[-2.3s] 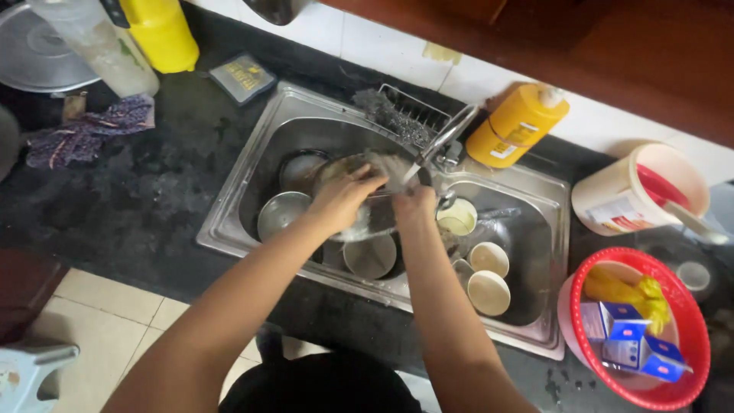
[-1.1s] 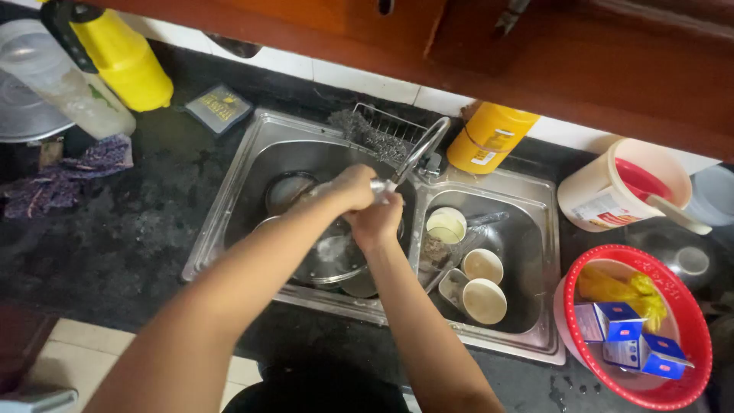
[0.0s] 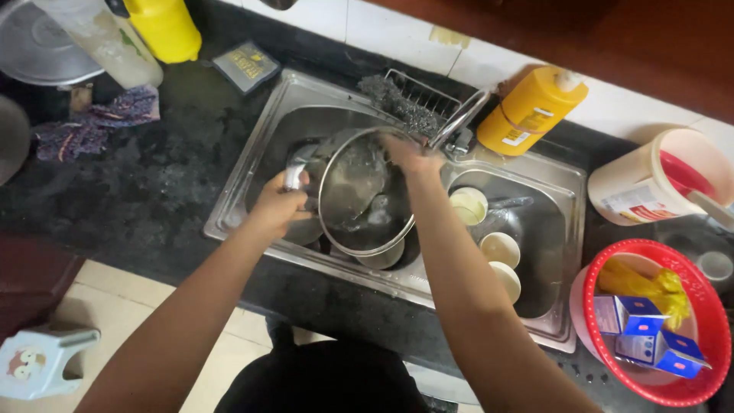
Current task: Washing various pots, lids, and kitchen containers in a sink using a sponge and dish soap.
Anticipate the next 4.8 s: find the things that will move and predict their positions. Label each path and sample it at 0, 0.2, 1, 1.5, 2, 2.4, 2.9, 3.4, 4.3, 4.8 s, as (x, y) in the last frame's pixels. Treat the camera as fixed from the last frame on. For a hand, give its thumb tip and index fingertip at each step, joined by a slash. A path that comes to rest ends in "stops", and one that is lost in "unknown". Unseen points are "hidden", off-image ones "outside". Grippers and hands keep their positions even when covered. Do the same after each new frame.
steel pot with blackened bottom: (367, 193) (373, 198) (399, 215) (397, 219) (401, 222) (394, 225) (395, 221) (394, 219) (390, 221) (368, 208)
left hand: (306, 204)/(308, 184) (306, 213)/(306, 192) (341, 235)/(341, 216) (344, 244)/(345, 225) (347, 242)/(349, 233) (339, 243)/(342, 230) (339, 244)/(344, 231) (336, 244)/(340, 228) (338, 243)/(334, 216) (309, 225)/(303, 200)
right hand: (418, 139)/(390, 126) (432, 141)/(407, 122) (431, 148)/(406, 147) (405, 163)/(379, 161) (392, 176)/(371, 168) (396, 226)/(391, 231) (344, 232)/(339, 228) (413, 246)/(413, 230) (412, 171)/(397, 170) (461, 147)/(458, 138)

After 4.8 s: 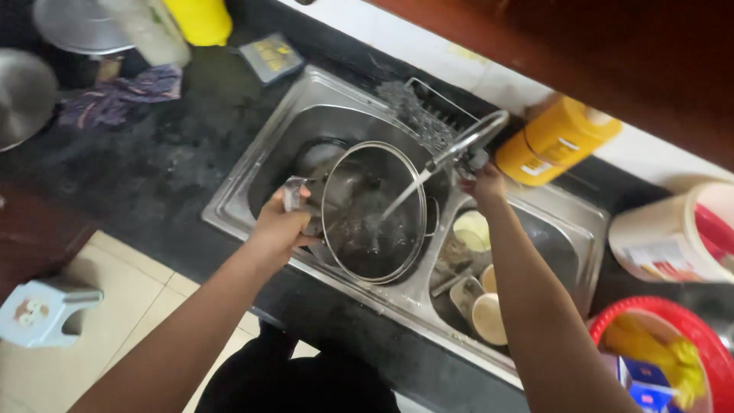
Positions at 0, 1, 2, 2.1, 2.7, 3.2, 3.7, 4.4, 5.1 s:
steel pot with blackened bottom: (372, 213) (331, 166) (143, 63) (126, 38) outside outside outside outside outside
yellow pump spray bottle: (201, 21) (201, 21) (201, 21) (201, 21) (201, 21) (201, 21) (201, 21) (201, 21) (217, 32)
left hand: (308, 221)/(307, 195) (308, 236)/(322, 234) outside outside (26, 185)/(42, 166) (72, 197)/(88, 184) (117, 239)/(127, 229) outside outside
right hand: (481, 166)/(480, 156) (383, 187)/(364, 185) (247, 152)/(240, 153) (245, 123)/(232, 121) outside outside outside outside outside

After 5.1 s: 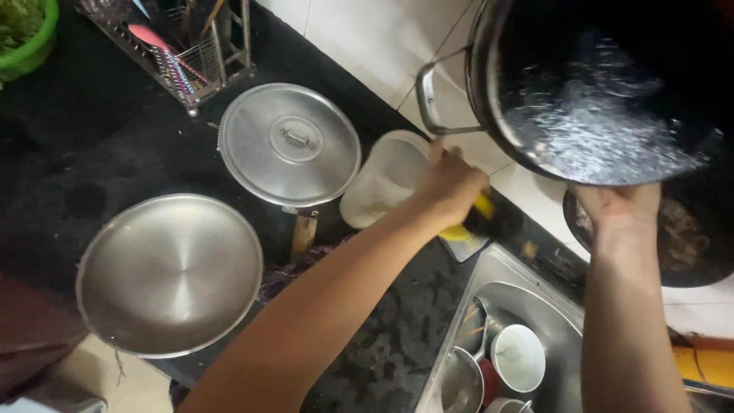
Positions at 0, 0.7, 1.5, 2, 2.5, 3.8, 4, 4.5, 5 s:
steel pot with blackened bottom: (596, 86) (498, 125) (577, 88) (462, 52) stops
yellow pump spray bottle: (468, 218) (466, 235) (439, 272) (438, 253) (411, 252) stops
tall translucent plastic container: (384, 178) (384, 178) (384, 178) (384, 178) (267, 175) outside stops
wire utensil rack: (183, 52) (183, 52) (183, 52) (183, 52) (183, 52) (183, 52) outside outside outside
left hand: (468, 192)/(476, 194) (475, 261)/(483, 258) (428, 272)/(429, 236) (413, 243)/(401, 214) (222, 180)/(189, 181) (137, 118)/(119, 59) (177, 77)/(126, 22) (212, 23)/outside (244, 84)/(226, 57)
right hand: (643, 131)/(608, 104) (608, 147)/(569, 127) (595, 144)/(556, 125) (543, 179)/(520, 173) (439, 294)/(434, 295) (277, 268)/(272, 265) (282, 274)/(278, 273) (304, 300)/(299, 297) (295, 288)/(293, 283)

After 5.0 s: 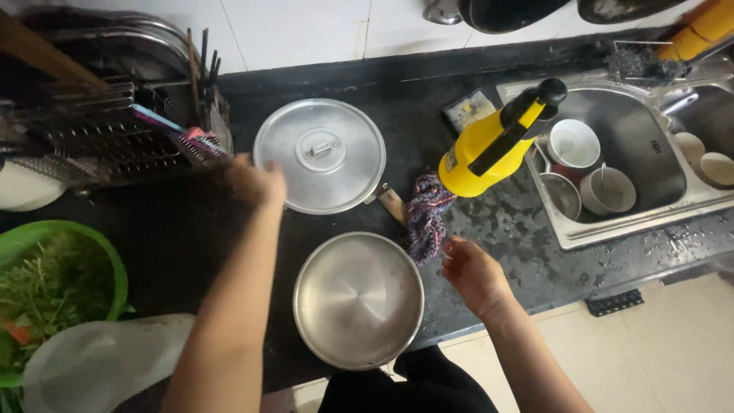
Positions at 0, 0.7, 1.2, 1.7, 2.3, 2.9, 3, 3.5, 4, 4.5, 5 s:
round aluminium pot lid: (320, 155) (301, 168) (297, 208) (321, 290) outside outside outside outside outside outside outside
green colander of vegetables: (55, 293) (55, 293) (55, 293) (55, 293) (55, 293) (55, 293) (55, 293) (55, 293) (55, 293) (55, 293) (29, 295)
left hand: (273, 161)/(244, 156) (301, 163)/(296, 158) (263, 218)/(285, 201) (244, 325)/(269, 300) outside outside outside outside outside outside (57, 344)/(76, 343)
right hand: (461, 242)/(455, 241) (475, 259)/(468, 259) (428, 244)/(419, 247) (389, 278)/(369, 266) outside/(115, 386) outside outside (47, 375)/(45, 365) (106, 338)/(107, 330) (127, 347)/(125, 343) (194, 328)/(194, 320)

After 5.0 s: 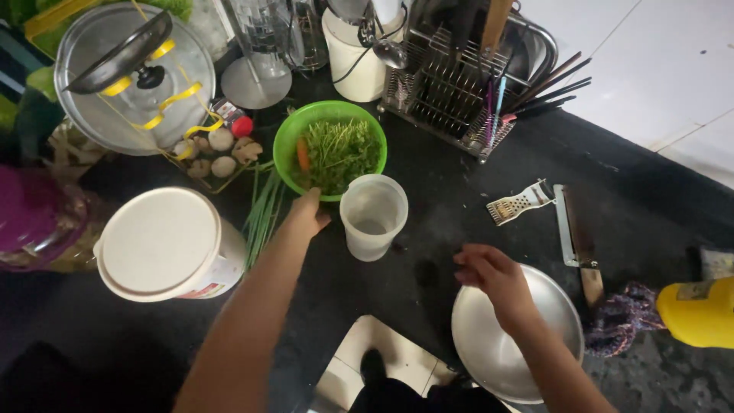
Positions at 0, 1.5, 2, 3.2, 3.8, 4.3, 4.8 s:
tall translucent plastic container: (373, 217) (373, 217) (373, 217) (373, 217) (373, 217) (373, 217) (468, 278)
green colander of vegetables: (329, 150) (134, 214) stops
bunch of spring onions: (263, 212) (263, 212) (316, 156) (219, 207) (157, 218) stops
left hand: (317, 190)/(315, 198) (308, 211)/(307, 201) (322, 196)/(295, 165) (231, 194)/(234, 183) (183, 212)/(125, 165) (382, 275)/(335, 215) (502, 315)/(505, 234)
right hand: (476, 255)/(466, 249) (448, 244)/(444, 233) (547, 304)/(540, 293) (458, 260)/(449, 253) (475, 271)/(467, 263) (501, 282)/(492, 275) (603, 286)/(579, 268)

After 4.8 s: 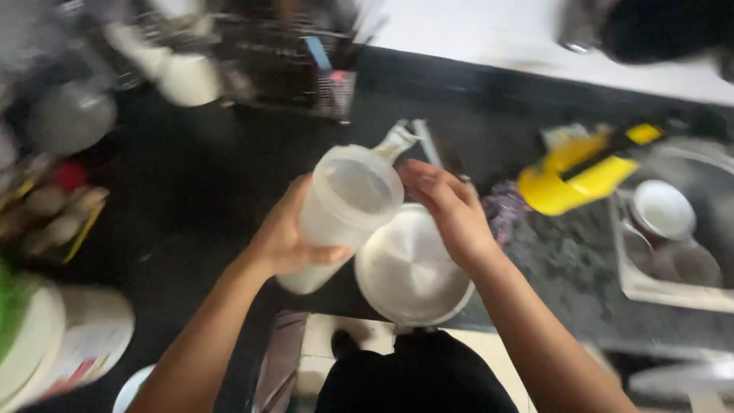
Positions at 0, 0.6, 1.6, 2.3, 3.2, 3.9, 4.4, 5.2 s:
yellow pump spray bottle: (579, 172) (579, 172) (579, 172) (579, 172) (579, 172) (579, 172) (579, 172) (560, 153)
tall translucent plastic container: (338, 218) (543, 261) outside outside (210, 186) (110, 78) (162, 107) (162, 107)
round steel plate: (413, 266) (413, 266) (413, 266) (413, 266) (413, 266) (413, 266) (407, 273) (340, 217)
left hand: (341, 250)/(323, 169) (519, 297)/(558, 227) outside (616, 273)/(590, 200) (224, 173)/(149, 191) (181, 117)/(128, 128) (366, 268)/(363, 262) (288, 219)/(284, 219)
right hand: (431, 179)/(412, 169) (575, 243)/(561, 236) (699, 233)/(690, 225) (648, 218)/(646, 212) (552, 173)/(559, 157) (515, 244)/(521, 234) (471, 253)/(470, 251) (564, 148)/(578, 135)

